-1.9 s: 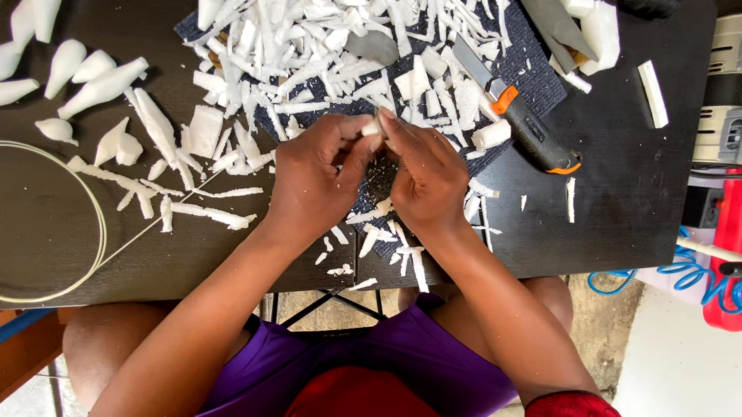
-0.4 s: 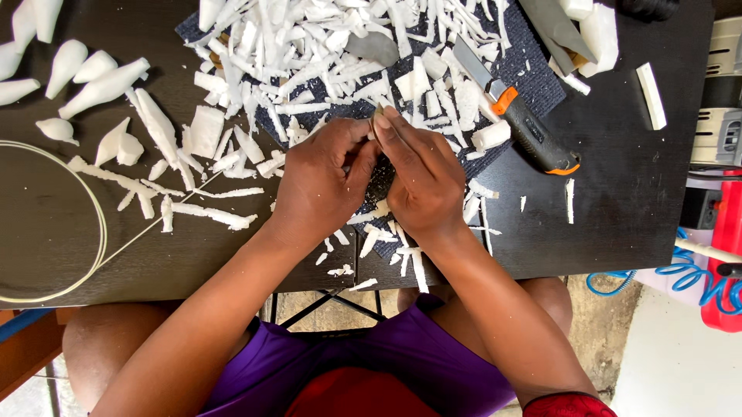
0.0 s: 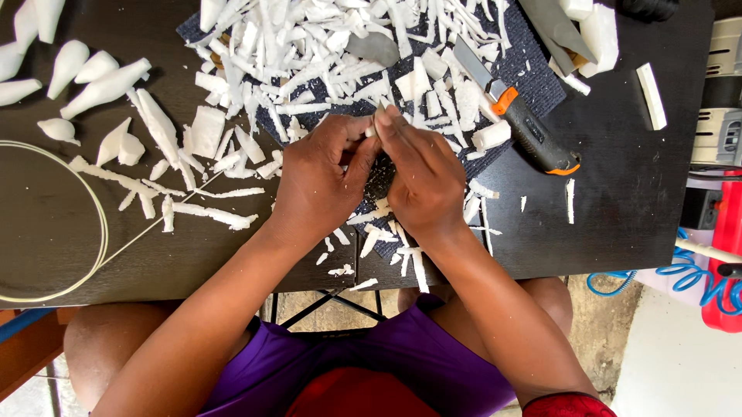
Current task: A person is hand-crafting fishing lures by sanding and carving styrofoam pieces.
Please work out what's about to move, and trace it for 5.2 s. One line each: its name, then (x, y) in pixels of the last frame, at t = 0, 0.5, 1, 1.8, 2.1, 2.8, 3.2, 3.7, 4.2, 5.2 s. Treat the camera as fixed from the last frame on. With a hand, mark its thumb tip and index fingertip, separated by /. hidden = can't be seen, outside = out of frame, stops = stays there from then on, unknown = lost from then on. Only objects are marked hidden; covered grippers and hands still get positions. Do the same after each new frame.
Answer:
small gray sandpaper piece: (377, 117) (395, 120) (394, 118) (388, 118) (382, 121) (377, 123) (379, 121) (392, 117) (381, 120) (378, 119)
left hand: (368, 134)/(366, 126) (374, 134)/(371, 112) (371, 130)/(363, 109) (368, 136)/(366, 120) (367, 135)/(367, 121) (368, 138)/(370, 125) (372, 133)/(371, 120) (375, 134)/(370, 108) (366, 136)/(368, 123) (362, 131)/(368, 121)
right hand: (400, 139)/(375, 116) (413, 138)/(400, 112) (410, 137)/(401, 110) (398, 135)/(383, 111) (400, 140)/(384, 118) (409, 135)/(381, 126) (413, 129)/(382, 124) (406, 130)/(393, 108) (403, 140)/(382, 124) (411, 137)/(382, 126)

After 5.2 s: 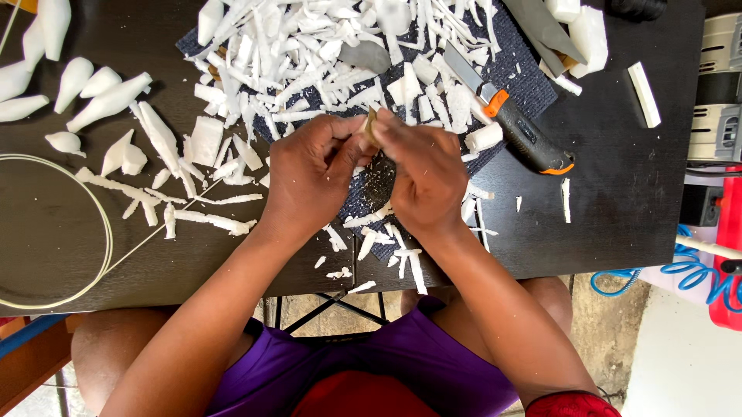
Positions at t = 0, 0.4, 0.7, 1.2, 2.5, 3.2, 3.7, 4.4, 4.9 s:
small white teardrop styrofoam piece: (363, 130) (375, 138) (373, 130) (376, 135) (375, 139) (375, 134) (370, 133) stops
small gray sandpaper piece: (371, 125) (382, 128) (389, 131) (389, 129) (394, 138) (393, 133) (387, 125) (383, 124) (378, 129)
left hand: (356, 137)/(361, 127) (366, 142)/(365, 131) (362, 139)/(361, 126) (371, 143)/(367, 130) (367, 142)/(364, 135) (365, 139)/(364, 127) (373, 145)/(365, 120) (370, 142)/(368, 104) (364, 143)/(353, 126)
right hand: (403, 141)/(375, 131) (404, 134)/(383, 127) (406, 138)/(387, 125) (407, 135)/(389, 115) (407, 136)/(384, 126) (411, 136)/(390, 121) (401, 139)/(385, 111) (398, 145)/(384, 118) (394, 155)/(376, 129)

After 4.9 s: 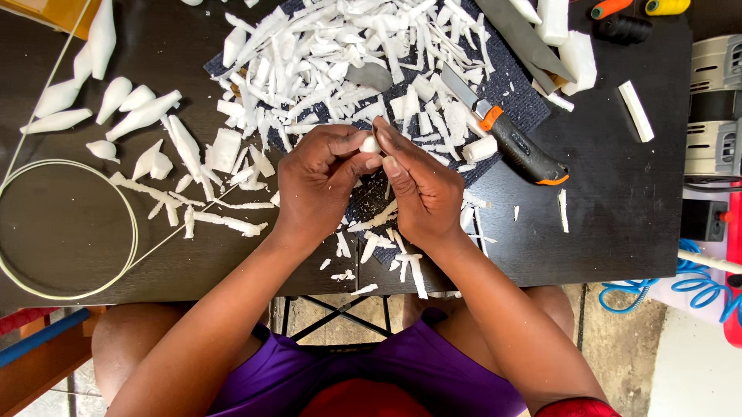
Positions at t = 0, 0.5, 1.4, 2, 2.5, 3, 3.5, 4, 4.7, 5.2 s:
left hand: (366, 152)/(357, 137) (368, 153)/(365, 146) (368, 155)/(364, 148) (370, 155)/(366, 148) (372, 158)/(370, 149) (361, 148)/(351, 138) (364, 151)/(357, 140) (361, 149)/(364, 139) (363, 151)/(360, 144) (365, 153)/(363, 146)

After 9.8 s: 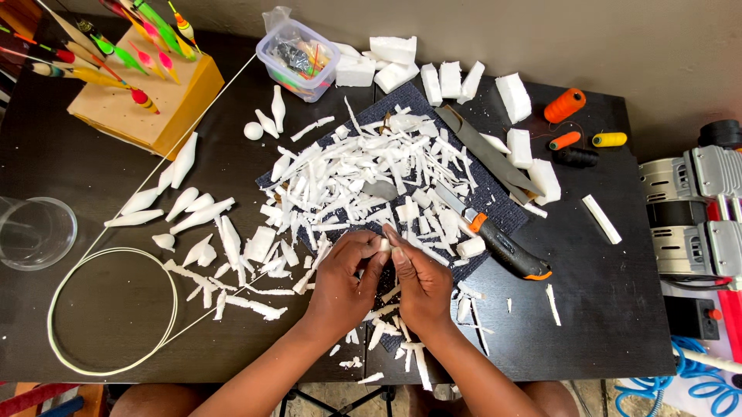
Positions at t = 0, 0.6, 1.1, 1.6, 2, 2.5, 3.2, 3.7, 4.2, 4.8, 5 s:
left hand: (380, 252)/(378, 247) (373, 246)/(370, 240) (373, 250)/(374, 238) (378, 256)/(380, 242) (376, 252)/(379, 242) (379, 255)/(384, 246) (368, 249)/(376, 230) (367, 247)/(371, 229) (368, 243)/(370, 232) (374, 245)/(368, 229) (381, 252)/(379, 238)
right hand: (398, 252)/(386, 234) (394, 254)/(383, 236) (390, 257)/(383, 237) (393, 258)/(385, 236) (391, 259)/(383, 237) (392, 260)/(386, 238) (418, 243)/(400, 228) (412, 247)/(400, 231) (395, 252)/(387, 233) stops

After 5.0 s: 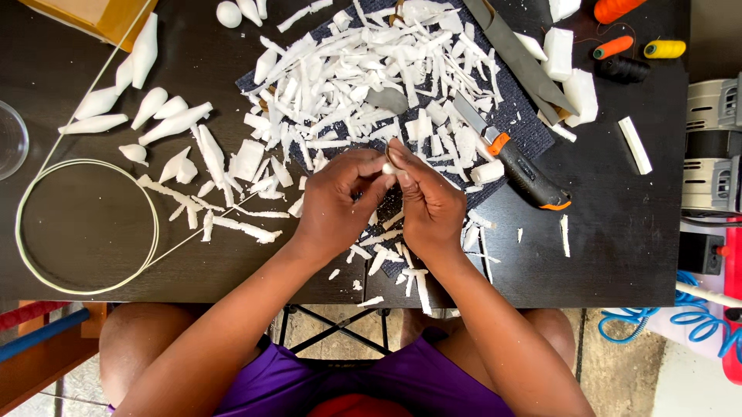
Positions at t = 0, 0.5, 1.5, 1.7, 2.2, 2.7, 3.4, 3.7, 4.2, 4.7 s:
small white teardrop styrofoam piece: (388, 169) (383, 164) (376, 157) (385, 168) (375, 158) (374, 158) (382, 157) (381, 155) (378, 157) (384, 160)
small gray sandpaper piece: (391, 155) (390, 157) (384, 159) (388, 155) (382, 161) (381, 161) (405, 158) (404, 157) (392, 160) (394, 157)
left hand: (388, 174)/(386, 157) (381, 170)/(380, 156) (371, 163)/(373, 155) (380, 171)/(381, 161) (371, 164)/(373, 154) (373, 166)/(375, 159) (376, 163)/(376, 147) stops
right hand: (403, 173)/(391, 155) (402, 174)/(389, 156) (398, 178)/(384, 163) (402, 175)/(389, 157) (399, 178)/(383, 161) (397, 180)/(381, 162) (421, 169)/(408, 147) (419, 170)/(404, 147) (404, 176)/(393, 154) (407, 173)/(394, 152)

